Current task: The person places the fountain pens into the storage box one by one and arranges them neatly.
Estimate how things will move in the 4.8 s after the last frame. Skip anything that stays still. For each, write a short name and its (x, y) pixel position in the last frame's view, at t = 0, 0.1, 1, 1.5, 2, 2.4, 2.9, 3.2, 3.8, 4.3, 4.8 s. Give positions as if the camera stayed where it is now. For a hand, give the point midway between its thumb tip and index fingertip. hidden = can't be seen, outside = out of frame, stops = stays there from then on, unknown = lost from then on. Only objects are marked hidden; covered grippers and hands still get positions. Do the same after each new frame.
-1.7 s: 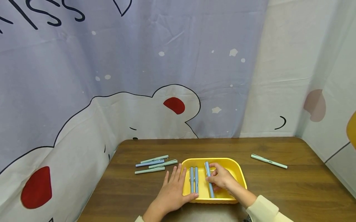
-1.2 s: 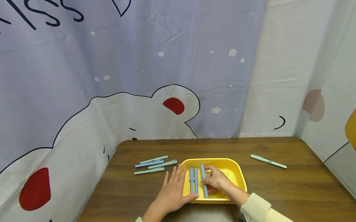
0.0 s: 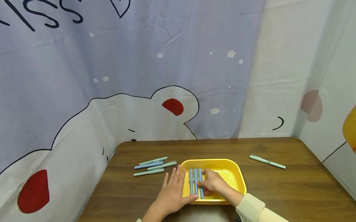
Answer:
right hand: (198, 177) (198, 177) (207, 177) (218, 173) (233, 169) (244, 167) (253, 166) (256, 165) (258, 162) stops

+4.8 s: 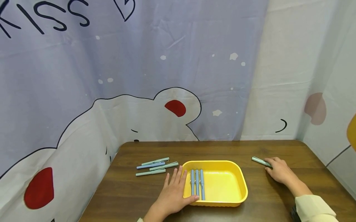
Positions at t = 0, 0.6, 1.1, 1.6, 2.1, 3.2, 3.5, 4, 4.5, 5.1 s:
green fountain pen: (269, 165) (267, 164) (266, 167) (265, 165) (257, 166) (241, 171) (238, 173) (233, 174) (228, 176) (221, 178)
right hand: (262, 163) (263, 162) (261, 163) (260, 161) (253, 162) (237, 165) (234, 166) (229, 167) (224, 170) (217, 172)

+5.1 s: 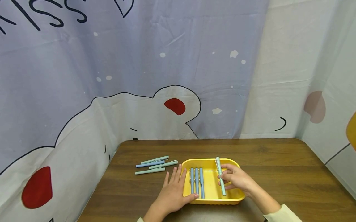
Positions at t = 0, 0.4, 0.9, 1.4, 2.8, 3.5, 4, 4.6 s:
green fountain pen: (221, 176) (217, 178) (215, 179) (212, 180) (207, 183) stops
right hand: (217, 170) (214, 172) (211, 173) (209, 175) (204, 180) (204, 179) (206, 178) (215, 174)

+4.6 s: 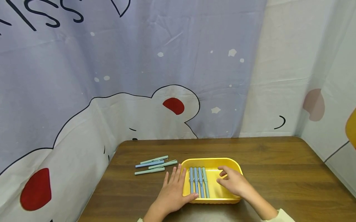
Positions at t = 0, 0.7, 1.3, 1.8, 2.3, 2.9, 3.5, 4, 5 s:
right hand: (215, 173) (226, 171) (227, 174) unknown

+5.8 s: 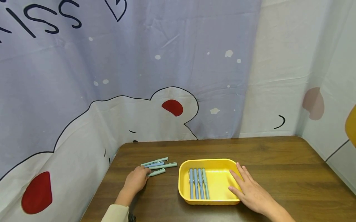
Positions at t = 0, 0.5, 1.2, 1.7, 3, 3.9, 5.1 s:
green fountain pen: (151, 175) (156, 175) (170, 175) (180, 174) (209, 176) (221, 181) (229, 183)
left hand: (149, 174) (156, 176) (171, 174) (181, 172) (207, 173) (220, 181) (228, 186)

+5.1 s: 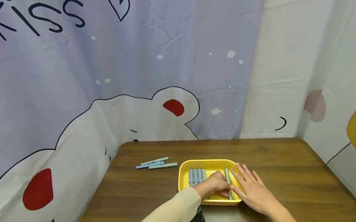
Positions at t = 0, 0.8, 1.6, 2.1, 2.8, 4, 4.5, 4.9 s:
left hand: (228, 187) (226, 185) (210, 168) (191, 162) (171, 163) (163, 167) stops

